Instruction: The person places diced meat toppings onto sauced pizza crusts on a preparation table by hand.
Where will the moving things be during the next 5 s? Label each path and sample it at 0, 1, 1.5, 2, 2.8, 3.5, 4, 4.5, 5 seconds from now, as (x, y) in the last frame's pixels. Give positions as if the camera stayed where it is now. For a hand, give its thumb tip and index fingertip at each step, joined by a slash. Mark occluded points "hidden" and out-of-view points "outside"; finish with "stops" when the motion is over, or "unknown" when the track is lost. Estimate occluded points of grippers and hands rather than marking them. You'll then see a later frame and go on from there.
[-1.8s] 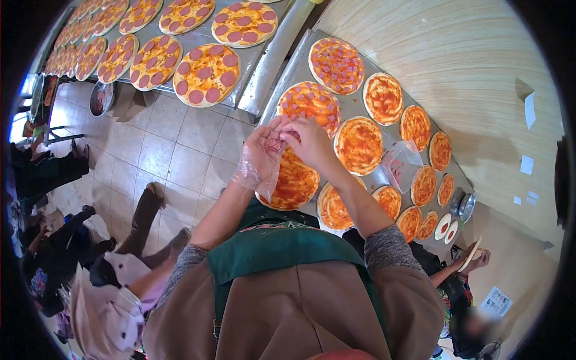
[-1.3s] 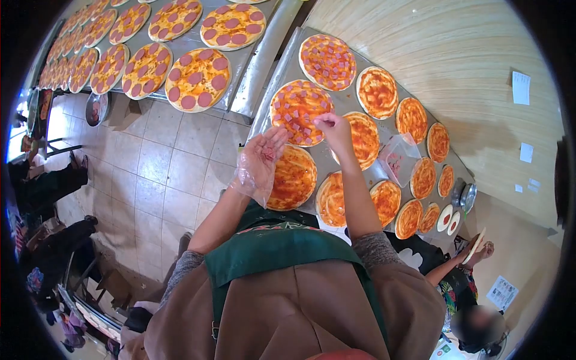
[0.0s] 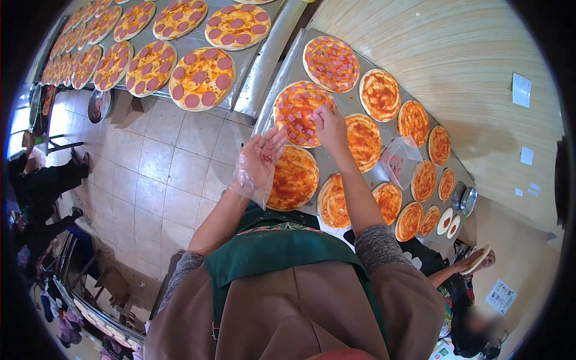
handful of diced pink meat: (267, 155) (278, 153) (286, 157) (277, 154) (275, 155) (275, 155) (277, 154) (270, 155) (266, 153)
left hand: (259, 134)/(277, 129) (270, 130)/(284, 122) (288, 140)/(295, 135) (278, 138)/(284, 132) (274, 139)/(282, 134) (274, 136)/(285, 130) (276, 135)/(289, 129) (270, 136)/(281, 130) (265, 136)/(277, 130)
right hand: (316, 117)/(318, 114) (282, 147)/(284, 143) (295, 151)/(298, 147) (320, 120)/(321, 121) (327, 110)/(327, 110) (319, 105)/(322, 104) (288, 143)/(290, 137) (305, 105)/(307, 106) (302, 99)/(305, 99)

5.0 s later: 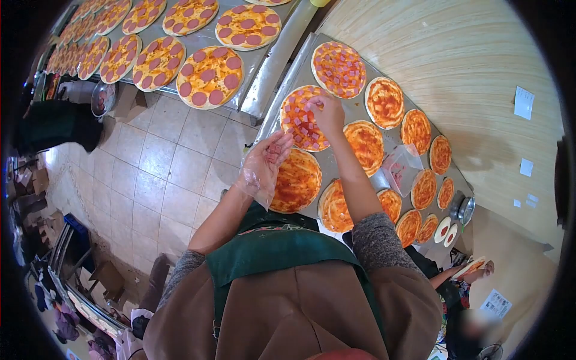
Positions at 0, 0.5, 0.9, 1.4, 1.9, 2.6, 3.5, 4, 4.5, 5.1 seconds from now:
handful of diced pink meat: (272, 155) (275, 156) (280, 155) (278, 156) (273, 156) (277, 159) (275, 161) (249, 176) (296, 206) (306, 232)
left hand: (272, 138)/(283, 132) (270, 135)/(287, 129) (278, 137)/(289, 131) (277, 137)/(288, 131) (272, 137)/(283, 132) (278, 141)/(287, 136) (275, 143)/(284, 138) (247, 157)/(260, 149) (292, 190)/(316, 175) (304, 217)/(318, 201)
right hand: (310, 104)/(312, 104) (313, 109)/(316, 107) (288, 146)/(293, 140) (328, 109)/(330, 107) (328, 113)/(326, 109) (327, 123)/(320, 119) (318, 113)/(320, 107) (350, 171)/(351, 168) (359, 212)/(359, 207) (321, 235)/(324, 228)

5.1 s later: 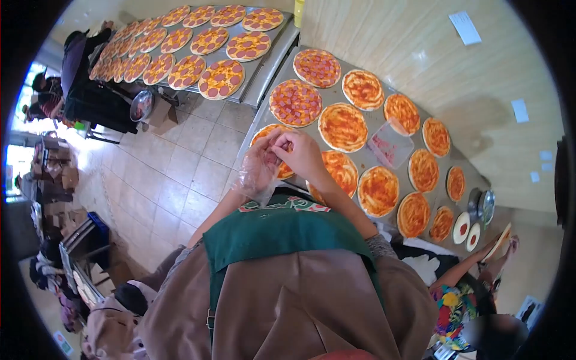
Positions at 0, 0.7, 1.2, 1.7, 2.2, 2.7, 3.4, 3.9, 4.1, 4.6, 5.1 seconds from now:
handful of diced pink meat: (271, 158) (211, 144) (214, 133) (267, 122) (335, 153) hidden hidden hidden hidden hidden hidden
handful of diced pink meat: hidden hidden hidden hidden hidden (391, 147) (382, 142) (381, 142) (380, 140) (390, 140) (342, 149)
left hand: (265, 138)/(279, 131) (205, 131)/(216, 124) (210, 119)/(224, 114) (257, 99)/(283, 95) (321, 123)/(348, 122) (310, 137)/(322, 135) (279, 143)/(294, 134) (270, 146)/(286, 136) (270, 148)/(286, 137) (318, 138)/(331, 136) (332, 129)/(344, 132)
right hand: (276, 147)/(280, 145) (308, 101)/(310, 104) (303, 105)/(305, 109) (333, 140)/(333, 140) (339, 162)/(346, 150) (403, 145)/(400, 144) (374, 148)/(372, 139) (376, 139)/(377, 145) (383, 133)/(381, 138) (403, 123)/(397, 132) (375, 133)/(354, 137)

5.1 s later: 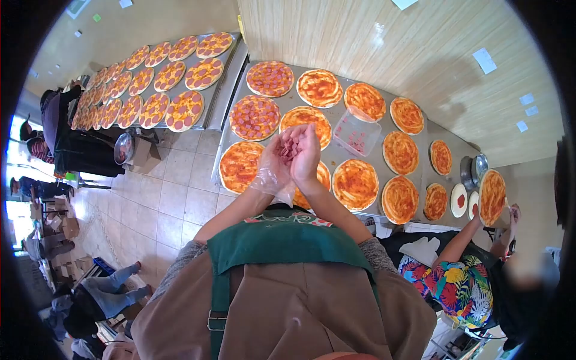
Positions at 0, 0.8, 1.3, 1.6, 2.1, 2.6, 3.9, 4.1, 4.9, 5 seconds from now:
handful of diced pink meat: (289, 150) (250, 140) (214, 136) (204, 148) (178, 167) (174, 168) (173, 169) (174, 170) (188, 170) (191, 170)
left hand: (277, 133)/(289, 133) (244, 124)/(255, 122) (208, 121)/(217, 116) (198, 135)/(205, 131) (169, 159)/(175, 152) (165, 161)/(171, 154) (163, 161)/(170, 154) (163, 162)/(170, 155) (181, 159)/(187, 155) (184, 160)/(189, 158)
right hand: (316, 126)/(296, 135) (278, 101)/(241, 96) (214, 142)/(222, 136) (213, 146)/(218, 141) (243, 142)/(245, 141) (243, 144)/(245, 143) (230, 147)/(232, 145) (231, 146)/(232, 145) (179, 161)/(181, 156) (182, 162)/(182, 155)

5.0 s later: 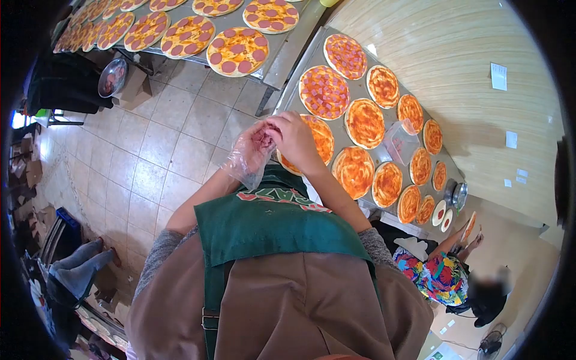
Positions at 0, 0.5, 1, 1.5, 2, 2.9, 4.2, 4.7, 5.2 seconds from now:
handful of diced pink meat: (264, 139) (265, 137) (251, 137) (245, 138) (245, 140) (249, 145) (274, 148) (275, 146) (267, 144)
left hand: (258, 123)/(267, 123) (262, 122)/(274, 118) (245, 125)/(257, 120) (236, 127)/(248, 121) (239, 129)/(251, 122) (243, 132)/(256, 126) (273, 136)/(281, 128) (277, 138)/(281, 128) (269, 137)/(271, 128)
right hand: (269, 130)/(270, 121) (308, 122)/(305, 122) (287, 133)/(290, 130) (403, 126)/(403, 124) (287, 143)/(289, 141) (276, 146)/(280, 141) (286, 149)/(291, 142) (285, 147)/(287, 136) (293, 152)/(294, 147)

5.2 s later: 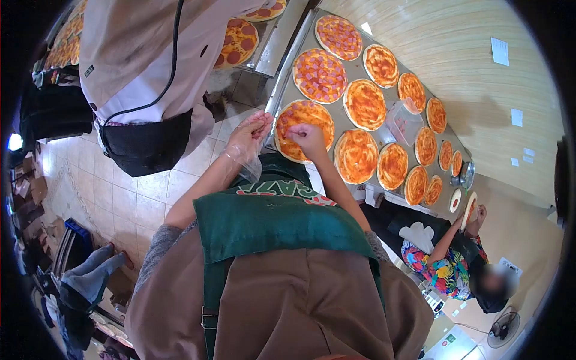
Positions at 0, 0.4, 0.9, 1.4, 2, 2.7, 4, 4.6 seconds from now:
handful of diced pink meat: (261, 129) (256, 130) (257, 128) (263, 130) (269, 133) (281, 141) (276, 135) (282, 143)
left hand: (262, 121)/(263, 113) (256, 123)/(257, 114) (256, 120)/(258, 112) (263, 121)/(267, 113) (266, 118)/(277, 118) (284, 127)/(292, 126) (275, 125)/(282, 123) (283, 128)/(292, 130)
right hand: (289, 136)/(289, 130) (283, 134)/(287, 131) (291, 142)/(294, 137) (289, 146)/(293, 143) (288, 133)/(293, 131) (296, 135)/(295, 130) (300, 153)/(304, 150) (298, 138)/(302, 134)

